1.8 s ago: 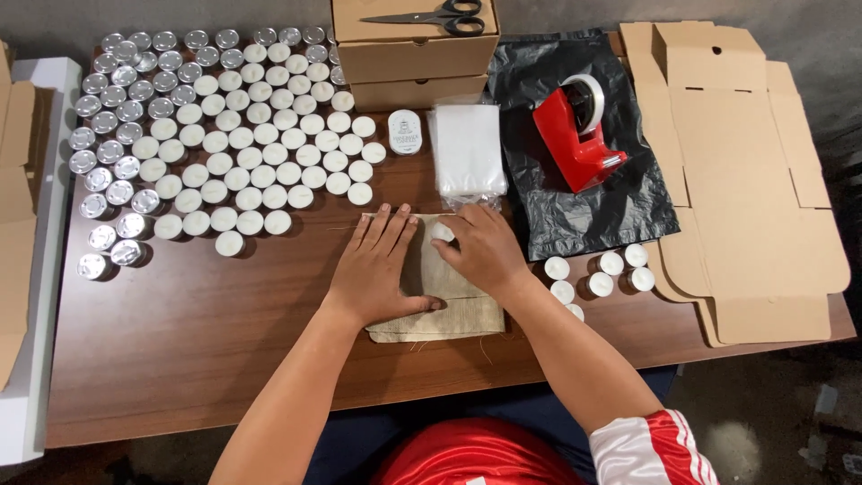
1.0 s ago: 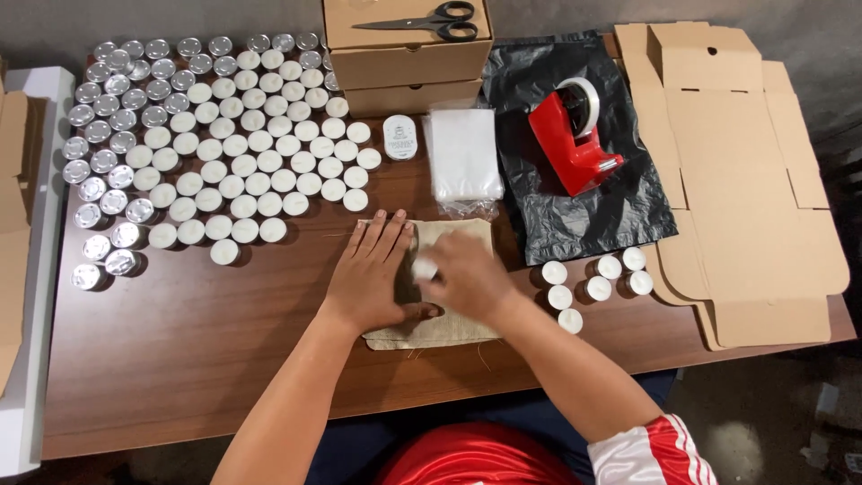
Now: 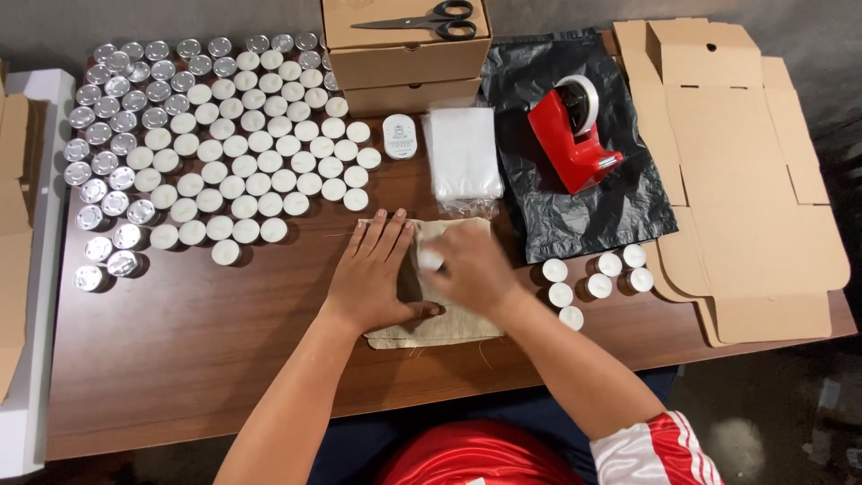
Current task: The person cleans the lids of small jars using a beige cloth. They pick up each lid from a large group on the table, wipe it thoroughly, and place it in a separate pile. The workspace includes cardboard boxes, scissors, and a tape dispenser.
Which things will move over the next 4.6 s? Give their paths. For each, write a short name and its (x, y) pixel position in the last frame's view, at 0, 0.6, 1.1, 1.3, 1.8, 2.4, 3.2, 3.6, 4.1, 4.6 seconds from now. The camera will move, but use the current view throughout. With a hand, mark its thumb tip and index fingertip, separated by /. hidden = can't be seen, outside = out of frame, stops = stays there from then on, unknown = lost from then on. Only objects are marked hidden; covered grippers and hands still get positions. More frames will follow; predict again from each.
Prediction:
white tealight in metal cup: (431, 257) (437, 241) (426, 273) (430, 260) (432, 261) (430, 252) (430, 256) (426, 263) (429, 276) (427, 255)
right hand: (420, 273)/(420, 249) (428, 252)/(435, 233) (418, 285)/(414, 264) (420, 272)/(420, 252) (421, 272)/(419, 253) (429, 266)/(421, 239) (432, 266)/(429, 245) (425, 270)/(423, 253) (424, 290)/(429, 265) (425, 268)/(427, 241)

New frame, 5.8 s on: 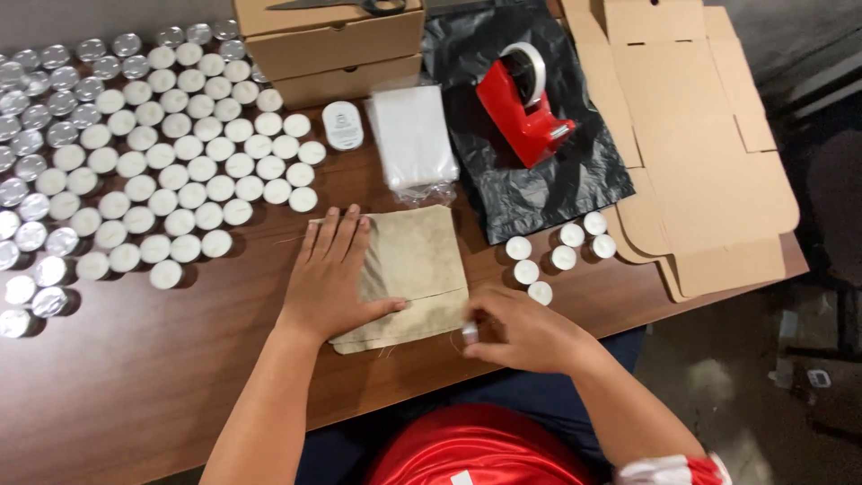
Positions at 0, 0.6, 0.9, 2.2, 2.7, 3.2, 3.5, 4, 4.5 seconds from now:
white tealight in metal cup: (470, 331) (558, 292) (542, 276) (554, 243) stops
white tealight in metal cup: (539, 292) (539, 292) (539, 292) (547, 274) (559, 265) (554, 267) stops
right hand: (467, 353)/(460, 319) (547, 305)/(563, 280) (538, 292)/(544, 280) (524, 289)/(526, 274) (505, 310)/(515, 280) (503, 318)/(510, 281) (510, 314)/(520, 277) (565, 270)/(591, 235) (538, 282)/(585, 231)

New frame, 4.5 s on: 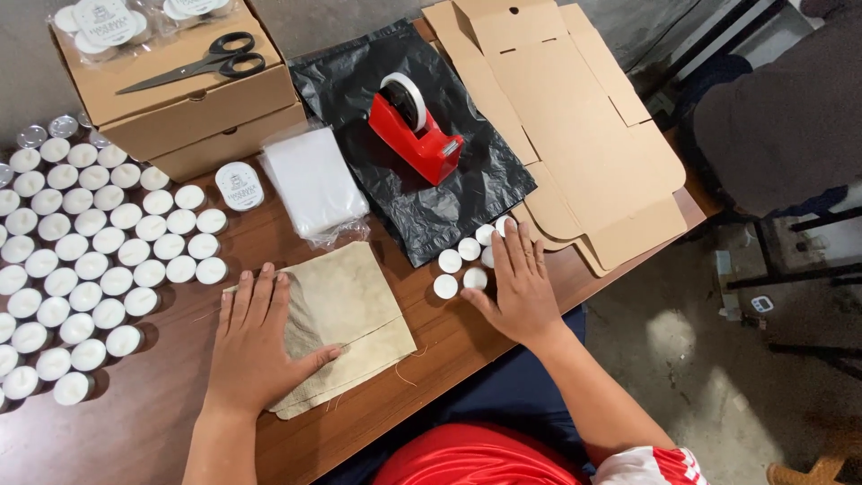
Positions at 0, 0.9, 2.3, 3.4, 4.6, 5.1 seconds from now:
white tealight in metal cup: (181, 269) (181, 269) (182, 269) (282, 295) (319, 322) (319, 287)
white tealight in metal cup: (446, 286) (467, 279) stops
left hand: (338, 350)/(282, 273) (338, 350)/(283, 274) (233, 291)/(209, 274) (297, 313)/(279, 285) (325, 358)/(283, 285) (331, 362)/(284, 283)
right hand: (465, 291)/(495, 232) (460, 287)/(501, 223) (320, 320)/(320, 306) (324, 312)/(320, 305) (313, 339)/(306, 316) (314, 301)/(307, 276)

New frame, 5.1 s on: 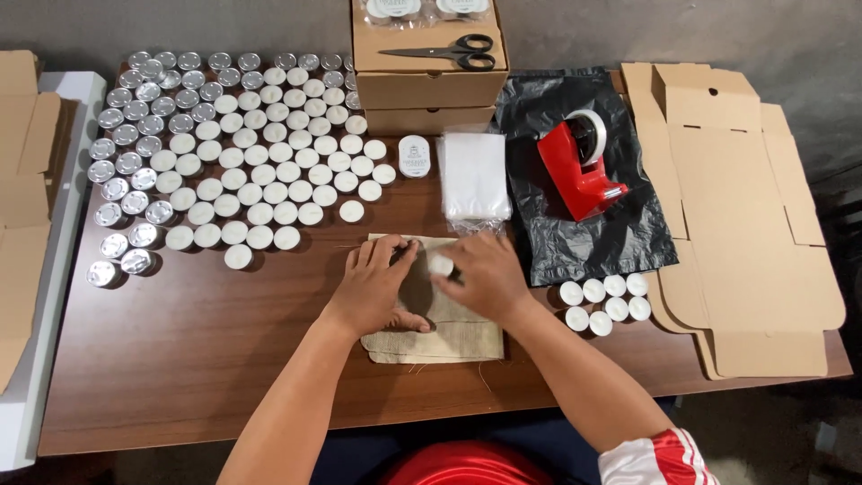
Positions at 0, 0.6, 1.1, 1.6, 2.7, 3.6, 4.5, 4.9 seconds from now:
white tealight in metal cup: (440, 265) (434, 289) (437, 284) (434, 271) (445, 264) (434, 272) (439, 269) (436, 278)
right hand: (432, 276)/(435, 252) (422, 305)/(424, 274) (424, 297)/(428, 270) (436, 281)/(432, 259) (436, 277)/(438, 252) (434, 282)/(431, 257) (436, 271)/(433, 255) (430, 291)/(434, 269)

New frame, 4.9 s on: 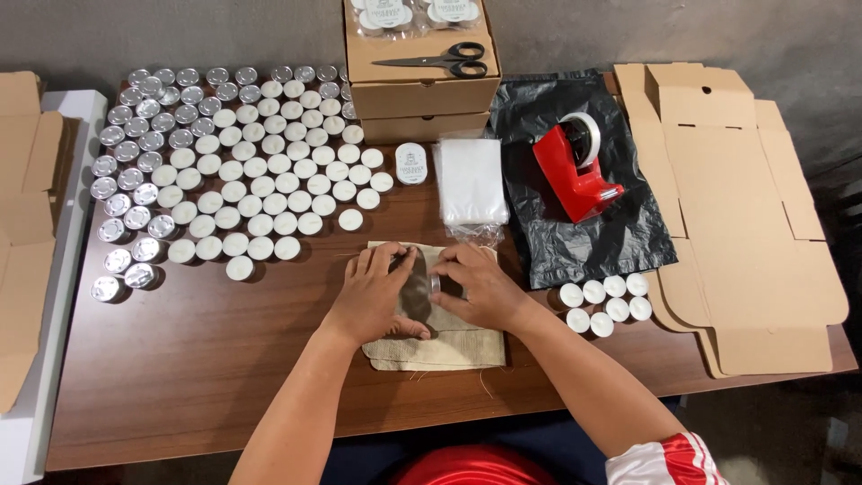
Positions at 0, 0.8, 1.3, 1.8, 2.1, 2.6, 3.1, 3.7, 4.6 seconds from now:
white tealight in metal cup: (435, 284) (438, 283) (437, 289) (436, 285) (437, 282) (437, 308) (436, 287) (436, 288) (546, 303)
right hand: (430, 297)/(433, 275) (432, 282)/(429, 267) (427, 302)/(432, 285) (428, 297)/(435, 276) (432, 285)/(434, 269) (433, 319)/(438, 299) (429, 299)/(431, 278) (429, 302)/(431, 278) (535, 311)/(541, 288)

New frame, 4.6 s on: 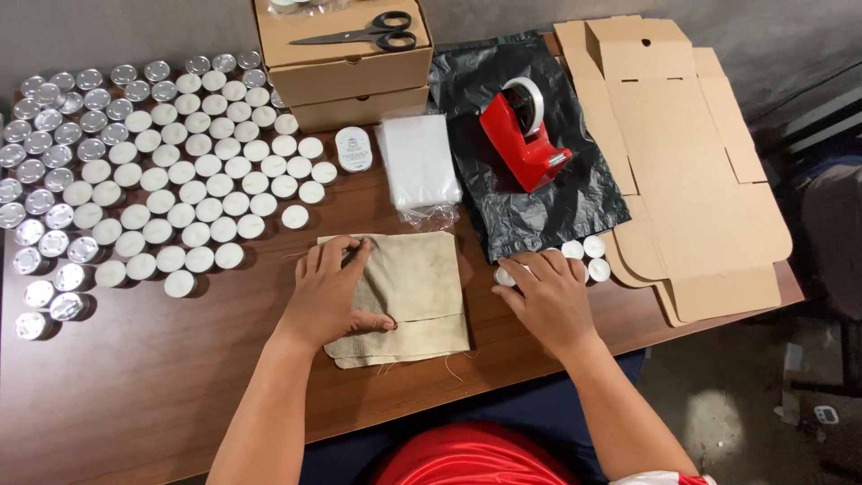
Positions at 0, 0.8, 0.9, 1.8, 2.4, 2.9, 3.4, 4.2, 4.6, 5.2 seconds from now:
white tealight in metal cup: (295, 217) (293, 217) (297, 216) (397, 280) (397, 267) (389, 288) (401, 252) (395, 278) (398, 257) (397, 265)
left hand: (395, 329)/(366, 247) (309, 237)/(298, 216) (313, 243)/(303, 226) (396, 300)/(401, 261) (401, 325)/(376, 242) (396, 336)/(375, 241) stops
right hand: (497, 285)/(500, 262) (404, 322)/(401, 297) (404, 322)/(402, 296) (412, 321)/(418, 300) (393, 274)/(393, 257) (386, 300)/(383, 278) (398, 260)/(400, 241) (391, 294)/(399, 270) (395, 268)/(399, 250) (394, 275)/(397, 254)

